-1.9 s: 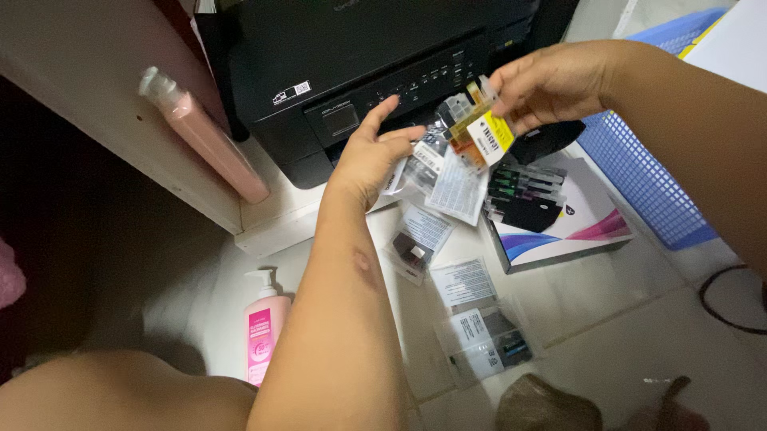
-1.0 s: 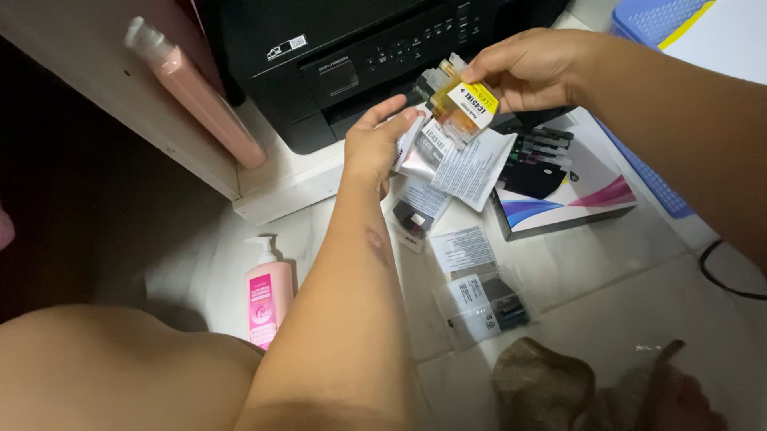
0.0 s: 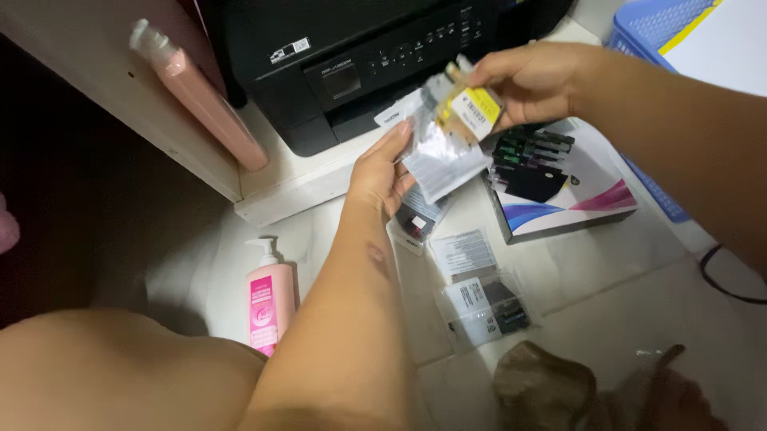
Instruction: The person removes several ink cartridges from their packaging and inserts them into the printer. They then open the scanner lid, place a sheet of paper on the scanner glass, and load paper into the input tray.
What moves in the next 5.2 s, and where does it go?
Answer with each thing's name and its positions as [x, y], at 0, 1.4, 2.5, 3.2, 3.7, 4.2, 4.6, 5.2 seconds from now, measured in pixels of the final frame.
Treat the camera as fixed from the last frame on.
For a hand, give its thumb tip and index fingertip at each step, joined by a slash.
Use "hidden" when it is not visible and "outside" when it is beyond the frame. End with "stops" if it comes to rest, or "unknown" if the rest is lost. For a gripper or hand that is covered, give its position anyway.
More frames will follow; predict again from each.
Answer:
bunch of translucent ink cartridges with yellow label: [467, 105] [463, 104] [488, 76] [489, 83] [482, 107] [487, 89] [490, 87] [508, 63]
black ink cartridge with white label: [429, 134] [446, 140] [432, 109] [440, 109] [455, 114] [458, 99] [461, 100] [479, 76]
clear and white plastic cartridge wrapper: [436, 148] [421, 232] stops
packaged cyan ink cartridge: [488, 310] [488, 310] [488, 310] [488, 310] [488, 310] [480, 272] [448, 200] [423, 149]
left hand: [405, 128]/[414, 125] [430, 151]/[427, 143] [448, 128]/[443, 119] [457, 134]/[450, 119] [456, 149]/[461, 138] [495, 249]/[478, 244] [446, 164]/[445, 164] [391, 141]/[403, 135]
right hand: [466, 76]/[455, 94] [469, 73]/[463, 81] [497, 47]/[494, 58] [489, 58]/[486, 62] [477, 91]/[477, 83] [482, 72]/[484, 73] [488, 68]/[488, 71] [508, 40]/[500, 46]

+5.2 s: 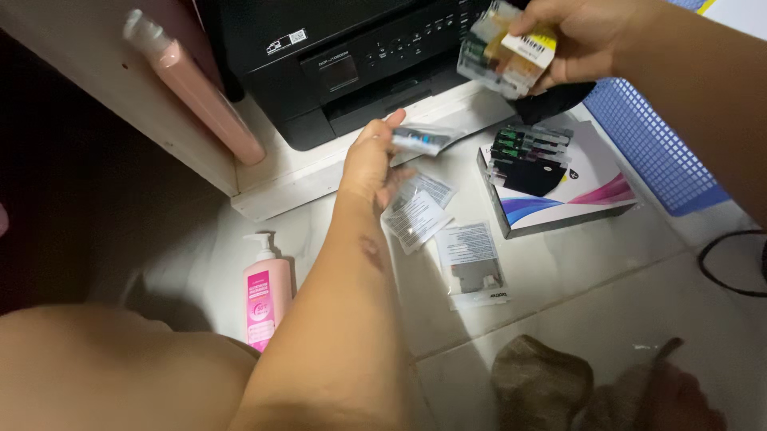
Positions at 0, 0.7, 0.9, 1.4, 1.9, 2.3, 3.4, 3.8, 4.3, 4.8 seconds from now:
bunch of translucent ink cartridges with yellow label: [509, 53] [499, 56] [505, 44] [508, 51] [522, 39] [522, 48] [517, 63] [518, 62] [520, 74] [513, 74]
black ink cartridge with white label: [479, 66] [471, 74] [475, 63] [478, 69] [492, 60] [494, 68] [491, 86] [491, 86] [489, 99] [484, 99]
packaged cyan ink cartridge: [422, 139] [430, 115] [445, 110] [465, 144] [432, 127] [405, 187] [412, 273] stops
grey ink cartridge with yellow and black label: [476, 274] [476, 274] [476, 274] [476, 274] [476, 274] [476, 274] [483, 277] [458, 213] [433, 138] [435, 114]
clear and white plastic cartridge wrapper: [472, 263] [472, 263] [472, 263] [472, 263] [472, 263] [472, 263] [484, 270] [459, 204] [422, 126] [428, 103]
left hand: [389, 132]/[401, 126] [389, 95]/[402, 86] [366, 100]/[404, 110] [457, 116]/[455, 122] [406, 107]/[412, 123] [382, 166]/[380, 171] [461, 255]/[464, 236] [425, 174]/[437, 175] [373, 127]/[369, 135] [359, 93]/[376, 78]
right hand: [509, 29]/[501, 36] [500, 35]/[490, 45] [510, 24]/[505, 34] [504, 30]/[493, 47] [520, 18]/[516, 21] [519, 28]/[512, 34] [511, 45]/[506, 56] [511, 41]/[506, 54] [511, 52]/[499, 74] [509, 53]/[505, 57]

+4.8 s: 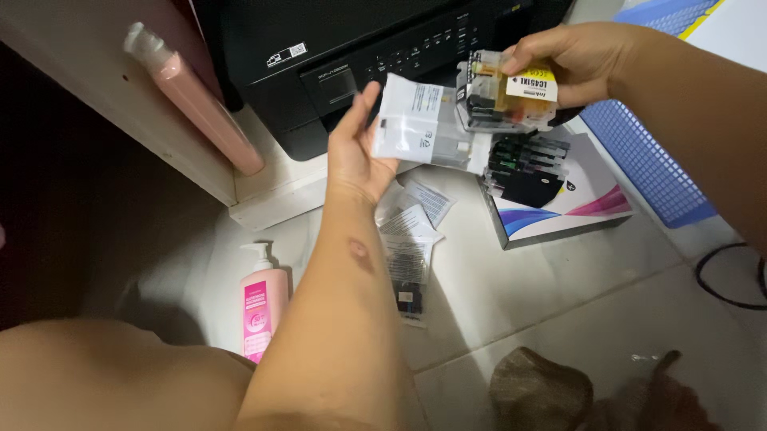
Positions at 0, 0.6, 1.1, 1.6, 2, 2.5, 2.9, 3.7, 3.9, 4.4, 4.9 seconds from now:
bunch of translucent ink cartridges with yellow label: [511, 91] [522, 84] [460, 213] [472, 245] [505, 292] stops
black ink cartridge with white label: [482, 113] [491, 102] [434, 220] [448, 242] [463, 247] stops
grey ink cartridge with yellow and black label: [434, 128] [428, 105] [416, 113] [425, 162] [417, 117] [447, 116] [454, 112] [454, 84] [445, 73] [411, 52] [432, 59]
clear and white plastic cartridge wrapper: [429, 126] [419, 105] [411, 110] [423, 161] [415, 117] [450, 114] [455, 112] [469, 100] [468, 105] [493, 106] [548, 91]
left hand: [359, 106]/[376, 91] [409, 99]/[402, 94] [380, 90]/[395, 106] [403, 140]/[403, 148] [388, 119]/[393, 121] [433, 103]/[432, 107] [446, 103]/[444, 93] [444, 71]/[432, 73] [438, 70]/[432, 78] [393, 73]/[403, 84] [406, 69]/[416, 83]
right hand: [506, 68]/[502, 71] [518, 61]/[499, 68] [453, 196]/[446, 199] [463, 235]/[453, 227] [431, 132]/[430, 146] [451, 84]/[442, 101] [461, 80]/[446, 90] [499, 42]/[486, 65] [501, 40]/[488, 52] [514, 60]/[512, 67] [499, 64]/[482, 89]

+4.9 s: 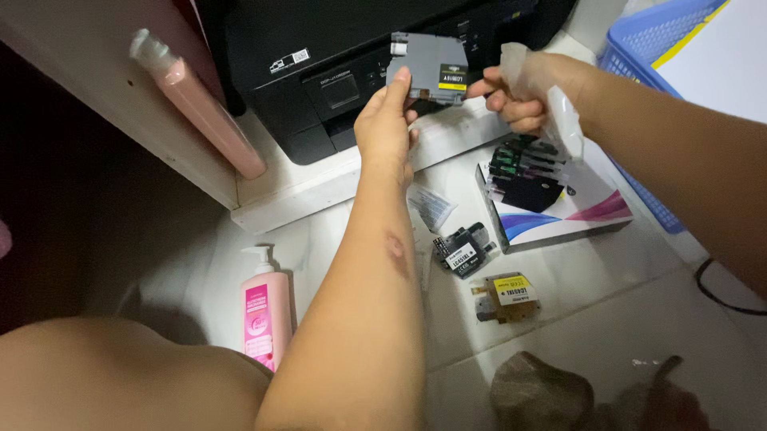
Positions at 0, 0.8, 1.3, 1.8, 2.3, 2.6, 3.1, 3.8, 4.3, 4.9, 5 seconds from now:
grey ink cartridge with yellow and black label: [429, 68] [452, 108] [462, 91] [450, 85] [450, 81] [453, 88] [453, 93] [447, 95] [454, 89] stops
clear and white plastic cartridge wrapper: [545, 98] [556, 118] [557, 116] [569, 112] [569, 112] [571, 104] [568, 102] [563, 110] [567, 108] [567, 115] [564, 117]
left hand: [404, 76]/[414, 89] [399, 52]/[440, 83] [427, 91]/[432, 95] [421, 86]/[413, 66] [425, 80]/[414, 53] [421, 81]/[416, 73] [422, 91]/[425, 108] [431, 78]/[436, 99] [436, 79]/[442, 93] [440, 71]/[451, 90] [438, 72]/[454, 90]
right hand: [496, 70]/[479, 95] [479, 94]/[477, 100] [497, 77]/[472, 55] [502, 68]/[481, 73] [498, 74]/[485, 77] [494, 62]/[491, 90] [496, 61]/[480, 66] [484, 64]/[488, 85] [487, 57]/[494, 80] [483, 74]/[493, 96] [487, 71]/[495, 89]

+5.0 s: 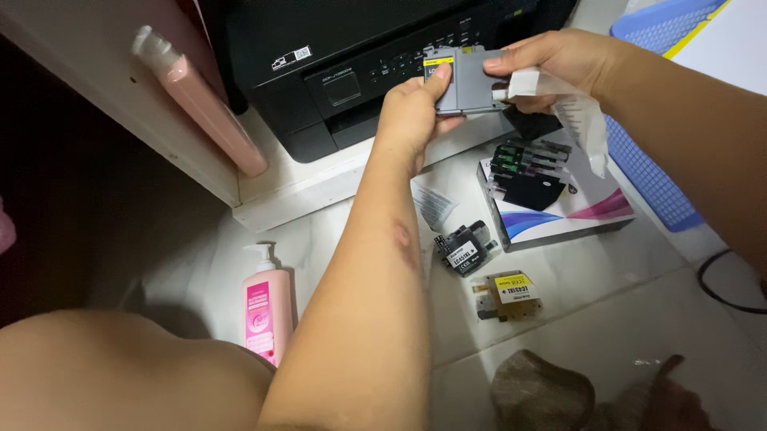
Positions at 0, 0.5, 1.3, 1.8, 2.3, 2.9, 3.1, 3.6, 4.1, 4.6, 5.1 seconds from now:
clear and white plastic cartridge wrapper: [414, 221] [414, 221] [414, 221] [414, 221] [414, 221] [362, 216] [375, 213] [350, 208] stops
grey ink cartridge with yellow and black label: [464, 81] [430, 185] [456, 291] [445, 290] [433, 290] stops
clear and white plastic cartridge wrapper: [569, 108] [568, 125] [471, 234] [473, 291] stops
packaged magenta ink cartridge: [435, 207] [435, 207] [435, 207] [435, 207] [414, 206] [422, 163] [424, 157] [439, 130] [443, 105] [459, 89] [462, 88]
left hand: [443, 65]/[458, 83] [414, 171]/[415, 186] [447, 245]/[429, 234] [402, 221]/[338, 216] [387, 253]/[379, 253] [350, 234]/[338, 236] [344, 205]/[325, 205] [431, 155]/[414, 135] [432, 124]/[428, 130] [451, 112]/[443, 109] [453, 105]/[448, 100]
right hand: [492, 63]/[500, 82] [509, 61]/[501, 75] [483, 185]/[469, 183] [432, 207]/[426, 197] [436, 211]/[449, 209] [456, 140]/[449, 142] [460, 133]/[453, 133] [479, 92]/[476, 105] [483, 87]/[482, 95] [498, 75]/[492, 81] [499, 75]/[488, 81]

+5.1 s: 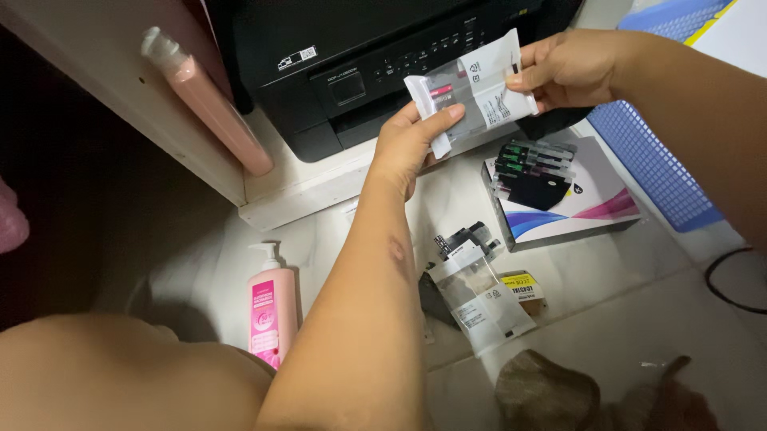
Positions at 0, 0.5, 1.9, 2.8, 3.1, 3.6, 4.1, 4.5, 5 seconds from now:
clear and white plastic cartridge wrapper: [481, 299] [481, 299] [481, 299] [481, 299] [481, 299] [481, 299] [461, 231] [431, 233] [432, 247]
packaged magenta ink cartridge: [470, 95] [470, 90] [479, 104] [424, 176] [407, 209] [420, 206] stops
left hand: [460, 111]/[454, 105] [461, 104]/[457, 93] [444, 101]/[442, 92] [398, 172]/[396, 180] [392, 206]/[379, 215] [425, 213]/[421, 226] [425, 198]/[424, 206] [393, 195]/[395, 195] [388, 177]/[401, 202]
right hand: [506, 81]/[495, 86] [506, 81]/[496, 88] [521, 89]/[512, 94] [527, 71]/[526, 84] [511, 98]/[513, 107] [471, 168]/[471, 175] [470, 215]/[467, 190] [494, 248]/[490, 248] [525, 293]/[520, 267]

